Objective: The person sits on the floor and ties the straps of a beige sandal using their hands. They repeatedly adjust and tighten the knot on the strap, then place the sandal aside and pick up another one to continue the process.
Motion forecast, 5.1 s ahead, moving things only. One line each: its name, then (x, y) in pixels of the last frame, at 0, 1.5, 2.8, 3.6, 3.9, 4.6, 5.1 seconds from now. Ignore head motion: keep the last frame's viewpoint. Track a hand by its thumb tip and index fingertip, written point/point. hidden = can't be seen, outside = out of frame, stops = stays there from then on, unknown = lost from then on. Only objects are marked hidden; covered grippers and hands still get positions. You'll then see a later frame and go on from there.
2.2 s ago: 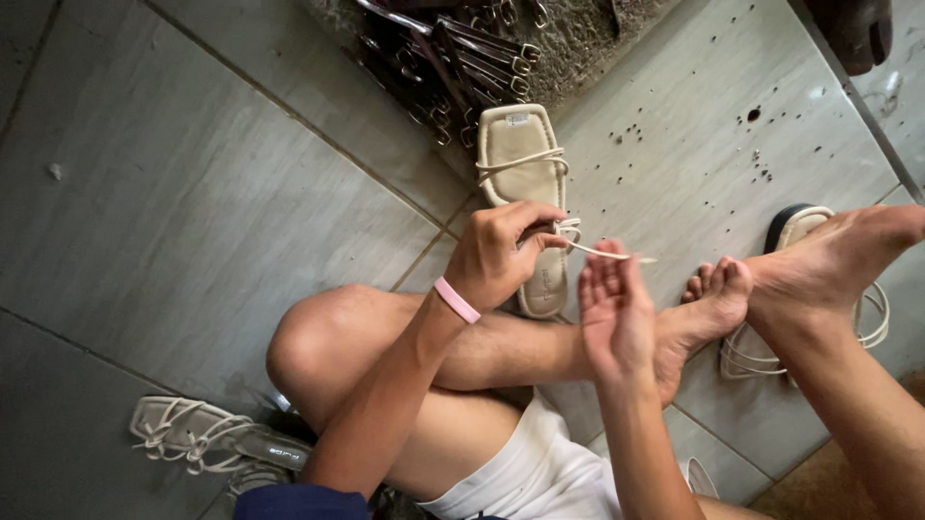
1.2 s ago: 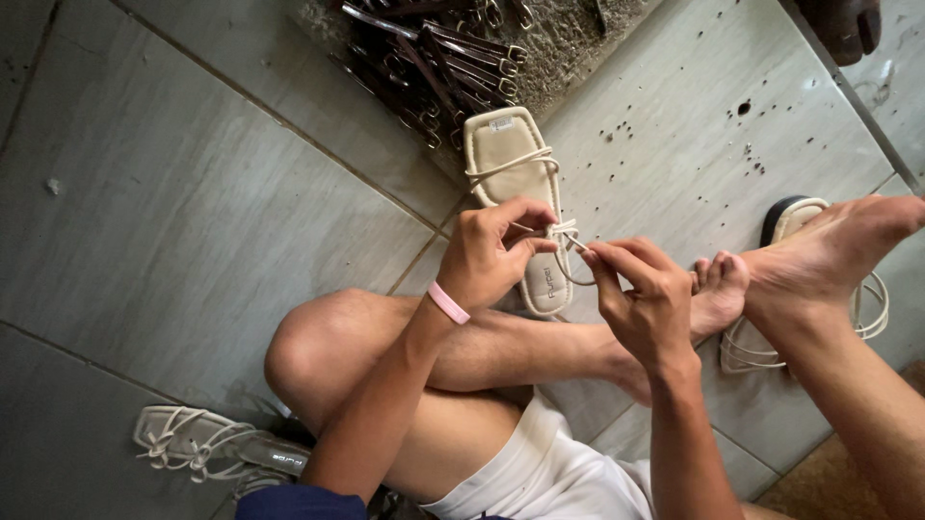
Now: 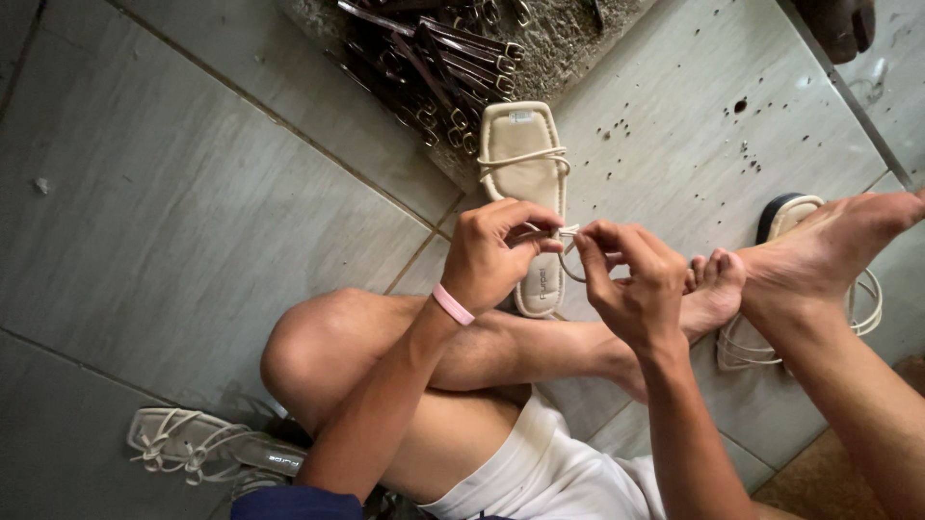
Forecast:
beige square-toe sandal with thin straps: (530, 199) (542, 213) (556, 219) (580, 209) (582, 216) (610, 206) (597, 191)
left hand: (551, 238)/(561, 221) (555, 246)/(569, 222) (521, 268)/(516, 235) (591, 249)/(577, 204) (600, 236)/(602, 177) (602, 260)/(604, 217) (598, 249)/(605, 204)
right hand: (582, 236)/(590, 228) (594, 241)/(587, 237) (572, 261)/(585, 207) (577, 281)/(601, 256) (595, 285)/(602, 266) (642, 262)/(640, 246) (652, 274)/(644, 262)

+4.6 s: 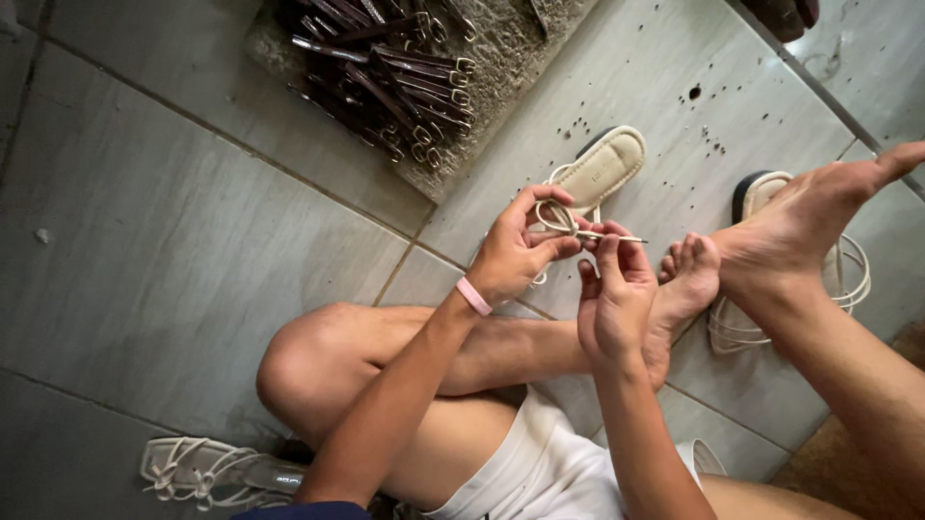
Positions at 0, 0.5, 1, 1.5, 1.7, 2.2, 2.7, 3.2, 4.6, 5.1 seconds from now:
beige square-toe sandal with thin straps: (575, 191) (562, 178) (562, 181) (559, 184) (559, 188) (558, 202) (552, 210) (555, 207) (550, 258) (530, 242)
left hand: (573, 243)/(570, 201) (567, 233)/(568, 189) (571, 238)/(571, 192) (573, 246)/(572, 208) (573, 245)/(575, 212) (576, 258)/(592, 223) (569, 259)/(595, 215) (569, 256)/(592, 226) (539, 276)/(544, 233) (545, 264)/(575, 245)
right hand: (613, 242)/(610, 227) (627, 254)/(618, 244) (629, 230)/(632, 204) (606, 251)/(604, 245) (607, 253)/(603, 248) (607, 255)/(622, 247) (611, 252)/(624, 249) (599, 258)/(601, 248) (585, 259)/(581, 225) (580, 264)/(581, 249)

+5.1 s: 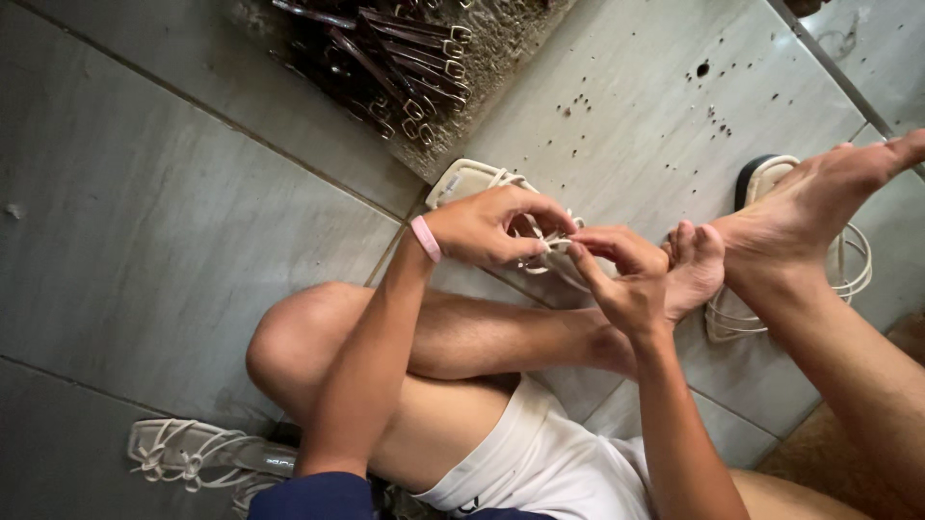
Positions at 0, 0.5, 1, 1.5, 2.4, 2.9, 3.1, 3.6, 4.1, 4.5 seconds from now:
beige square-toe sandal with thin straps: (526, 227) (526, 233) (518, 250) (526, 245) (527, 229) (524, 236) (527, 236) (523, 235) stops
left hand: (541, 249)/(572, 229) (540, 259)/(571, 247) (540, 275)/(548, 270) (546, 256)/(546, 252) (529, 261)/(529, 253) (517, 259)/(512, 258) (520, 262)/(513, 260) (526, 275)/(523, 269) (514, 248)/(512, 250) (511, 245)/(511, 247)
right hand: (577, 249)/(578, 234) (565, 274)/(580, 218) (538, 294)/(557, 254) (564, 274)/(569, 258) (544, 283)/(547, 254) (532, 279)/(534, 264) (533, 288)/(533, 271) (539, 288)/(533, 267) (537, 274)/(531, 256) (525, 267)/(527, 252)

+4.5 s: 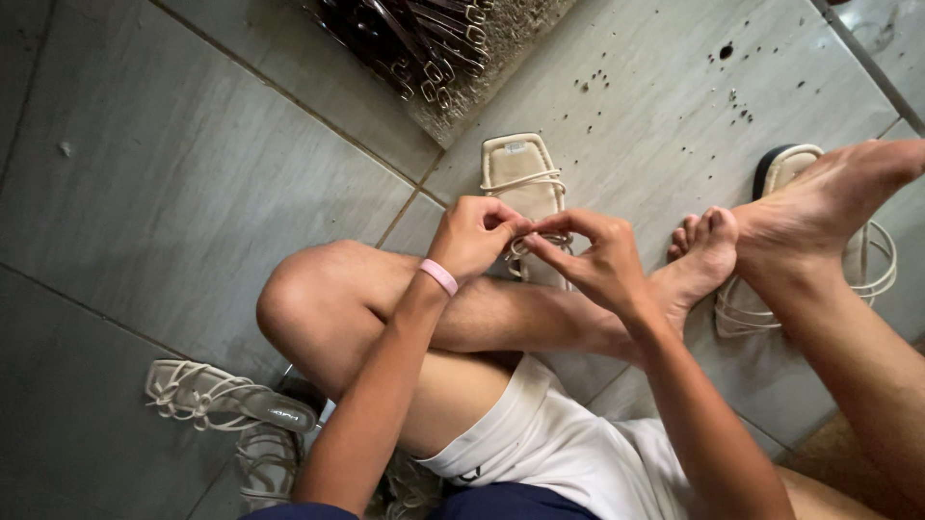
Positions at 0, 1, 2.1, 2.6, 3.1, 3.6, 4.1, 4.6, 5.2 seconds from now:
left hand: (525, 223)/(526, 226) (533, 232)/(533, 231) (552, 256)/(549, 225) (544, 238)/(544, 229) (534, 235)/(532, 225) (531, 221)/(523, 226) (534, 239)/(524, 193) (556, 244)/(540, 213) (551, 265)/(537, 233)
right hand: (536, 241)/(539, 227) (547, 256)/(543, 230) (563, 257)/(568, 241) (561, 244)/(560, 246) (564, 257)/(566, 243) (536, 241)/(543, 239) (576, 241)/(560, 217) (565, 245)/(553, 228) (562, 245)/(558, 240)

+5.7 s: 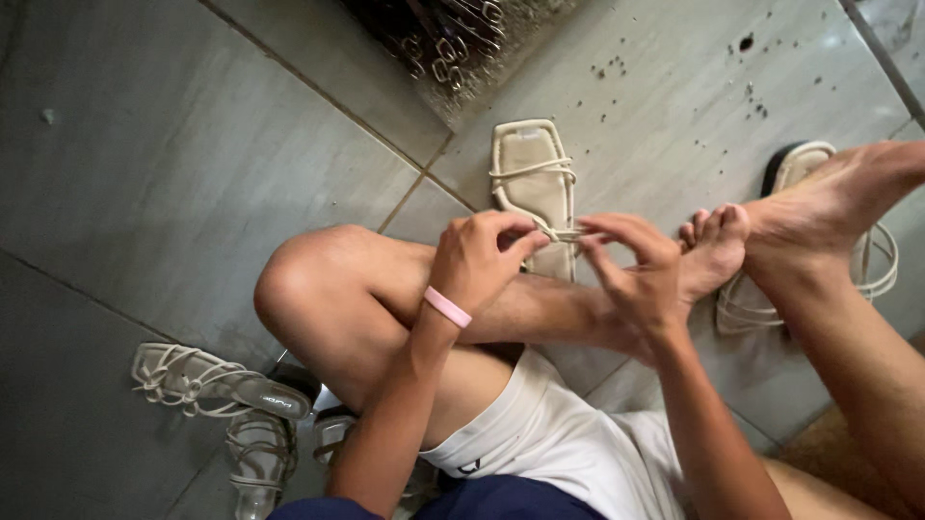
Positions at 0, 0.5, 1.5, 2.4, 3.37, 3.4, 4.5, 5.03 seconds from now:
beige square-toe sandal with thin straps: (538, 199) (543, 203) (555, 204) (551, 206) (539, 194) (539, 193) (540, 179) (541, 176)
left hand: (540, 237)/(532, 231) (542, 241)/(532, 239) (559, 223)/(577, 213) (572, 204)/(567, 179) (542, 239)/(537, 215) (543, 239)/(537, 216) (568, 230)/(572, 198) (539, 206)/(530, 176)
right hand: (590, 235)/(592, 219) (577, 231)/(579, 229) (582, 228)/(590, 216) (584, 223)/(580, 214) (582, 206)/(562, 188) (581, 207)/(560, 189) (569, 180)/(563, 183) (600, 173)/(582, 153)

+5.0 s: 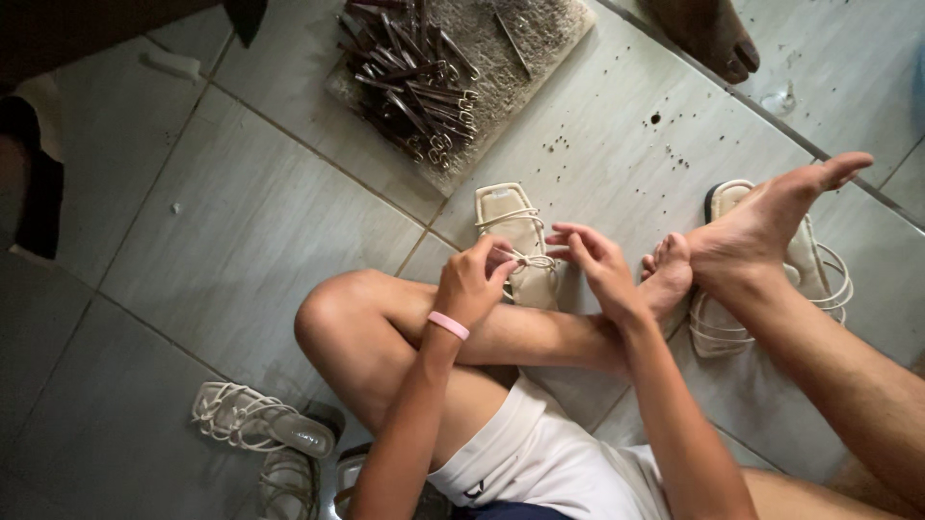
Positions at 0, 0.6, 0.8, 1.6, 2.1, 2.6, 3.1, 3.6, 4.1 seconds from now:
beige square-toe sandal with thin straps: (520, 247) (518, 233) (517, 232) (518, 236) (519, 235) (518, 237) (521, 152) outside (491, 330)
left hand: (520, 265)/(510, 246) (510, 248)/(503, 251) (507, 249)/(496, 253) (521, 259)/(514, 251) (510, 265)/(505, 240) (512, 259)/(511, 247) (518, 283)/(514, 253) outside (492, 360)/(478, 324)
right hand: (566, 243)/(551, 232) (543, 250)/(543, 245) (540, 249)/(538, 244) (533, 258)/(533, 245) (550, 263)/(553, 234) (547, 261)/(552, 232) (587, 238)/(591, 215) (541, 281)/(530, 268) (601, 219)/(600, 207)

